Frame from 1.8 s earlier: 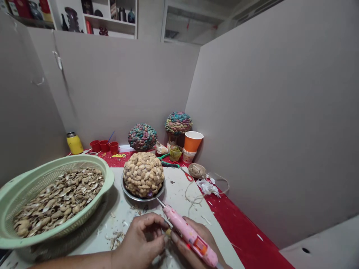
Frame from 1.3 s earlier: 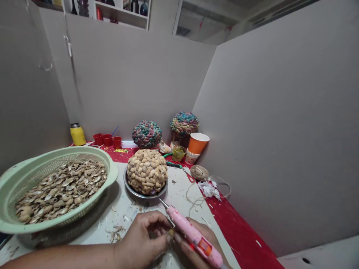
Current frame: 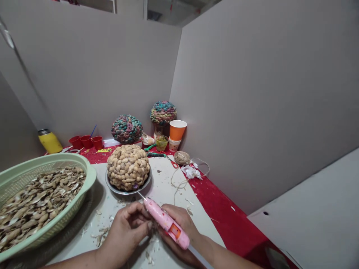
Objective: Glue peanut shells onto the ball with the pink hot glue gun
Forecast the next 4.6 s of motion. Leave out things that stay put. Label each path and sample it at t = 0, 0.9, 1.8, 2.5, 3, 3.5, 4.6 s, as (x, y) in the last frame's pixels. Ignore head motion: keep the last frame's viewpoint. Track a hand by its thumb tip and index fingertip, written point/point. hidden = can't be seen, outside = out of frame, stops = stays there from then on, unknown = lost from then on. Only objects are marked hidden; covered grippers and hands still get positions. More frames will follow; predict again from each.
pink hot glue gun: (166, 223) (166, 226) (186, 209) (175, 185) (167, 195) (172, 209) (166, 208)
peanut shell piece: (154, 226) (153, 226) (150, 218) (135, 191) (147, 200) (144, 199) (145, 207)
left hand: (156, 223)/(150, 221) (155, 223)/(149, 222) (154, 223)/(146, 220) (134, 191)/(130, 186) (147, 199)/(142, 197) (144, 198)/(141, 195) (147, 208)/(142, 204)
right hand: (155, 224)/(166, 230) (159, 228)/(167, 231) (169, 206)/(176, 214) (159, 189)/(156, 189) (151, 207)/(152, 197) (152, 210)/(158, 210) (152, 210)/(158, 210)

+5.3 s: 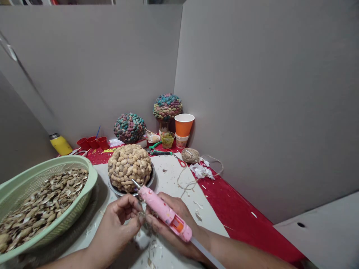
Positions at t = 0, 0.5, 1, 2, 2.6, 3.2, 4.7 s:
pink hot glue gun: (165, 214) (173, 234) (209, 184) (174, 199) (174, 194) (172, 194) (197, 171)
peanut shell piece: (141, 215) (142, 214) (139, 204) (141, 210) (142, 209) (146, 207) (155, 240)
left hand: (148, 218)/(140, 216) (145, 215)/(139, 217) (140, 203)/(138, 202) (142, 213)/(139, 212) (142, 209)/(138, 209) (144, 208)/(141, 207) (155, 245)/(152, 232)
right hand: (148, 219)/(154, 215) (153, 222)/(152, 220) (179, 178)/(180, 178) (157, 199)/(160, 199) (158, 200)/(164, 200) (156, 209)/(160, 204) (179, 170)/(172, 176)

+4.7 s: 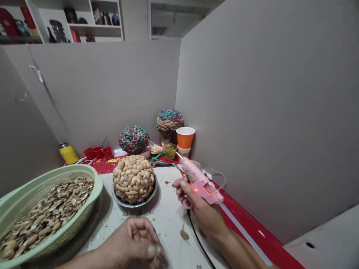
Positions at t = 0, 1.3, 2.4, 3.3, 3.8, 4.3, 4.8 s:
pink hot glue gun: (199, 183) (200, 186) (172, 223) (170, 224) (181, 228) (173, 235) (173, 234)
peanut shell piece: (159, 252) (180, 191) (153, 227) (152, 224) (142, 213) (136, 206) (137, 207)
left hand: (158, 256)/(156, 244) (153, 231)/(157, 233) (153, 230)/(148, 227) (155, 227)/(143, 220) (143, 212)/(131, 206) (133, 207)/(126, 202) (132, 210)/(127, 203)
right hand: (181, 181)/(175, 188) (182, 188)/(179, 190) (156, 227)/(165, 231) (156, 228)/(165, 232) (165, 234)/(173, 234) (161, 242)/(174, 242) (159, 238)/(176, 244)

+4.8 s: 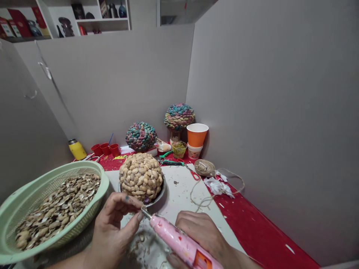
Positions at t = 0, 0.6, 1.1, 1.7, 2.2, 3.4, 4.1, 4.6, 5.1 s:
pink hot glue gun: (184, 244) (185, 243) (186, 242) (187, 243) (186, 243) (186, 244) (183, 200) (183, 209) (183, 209)
peanut shell piece: (144, 209) (143, 209) (142, 208) (140, 206) (139, 205) (138, 204) (107, 193) (123, 171) hidden
left hand: (138, 212)/(133, 205) (138, 211)/(131, 206) (139, 210)/(130, 205) (137, 209)/(127, 204) (135, 208)/(125, 203) (135, 207)/(124, 201) (106, 197)/(97, 191) (121, 177)/(125, 176) (128, 178)/(139, 184)
right hand: (168, 247)/(187, 255) (171, 246)/(189, 256) (171, 240)/(186, 253) (171, 239)/(185, 253) (171, 245)/(189, 255) (170, 243)/(187, 254) (193, 207)/(191, 202) (168, 175)/(167, 170) (154, 167)/(148, 161)

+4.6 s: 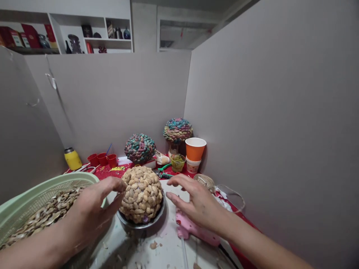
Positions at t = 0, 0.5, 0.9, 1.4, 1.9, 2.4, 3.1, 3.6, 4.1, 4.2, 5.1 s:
left hand: (122, 194)/(127, 193) (129, 195)/(140, 202) (134, 199)/(144, 206) (136, 202)/(143, 206) (136, 190)/(144, 194) (138, 189)/(140, 190) (136, 182)/(138, 179) (130, 166)/(131, 160) (136, 170)/(136, 165) stops
right hand: (169, 192)/(168, 187) (155, 182)/(149, 176) (155, 184)/(149, 175) (155, 185)/(149, 176) (156, 185)/(150, 176) (156, 186)/(150, 177) (156, 186)/(150, 177) (158, 186)/(152, 179) (149, 193)/(140, 193) (149, 193)/(140, 193) (149, 200)/(140, 196)

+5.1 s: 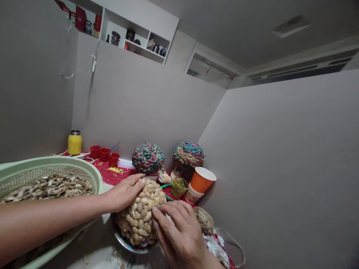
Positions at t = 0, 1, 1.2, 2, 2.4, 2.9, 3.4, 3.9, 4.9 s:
pink hot glue gun: (180, 266) (180, 266) (180, 266) (180, 266) (180, 266) (184, 260) (179, 255) outside (209, 203)
left hand: (147, 179)/(145, 175) (142, 149)/(144, 152) (154, 259)/(169, 239) outside outside outside outside outside outside
right hand: (161, 221)/(153, 212) outside/(197, 247) outside/(169, 237) outside unknown

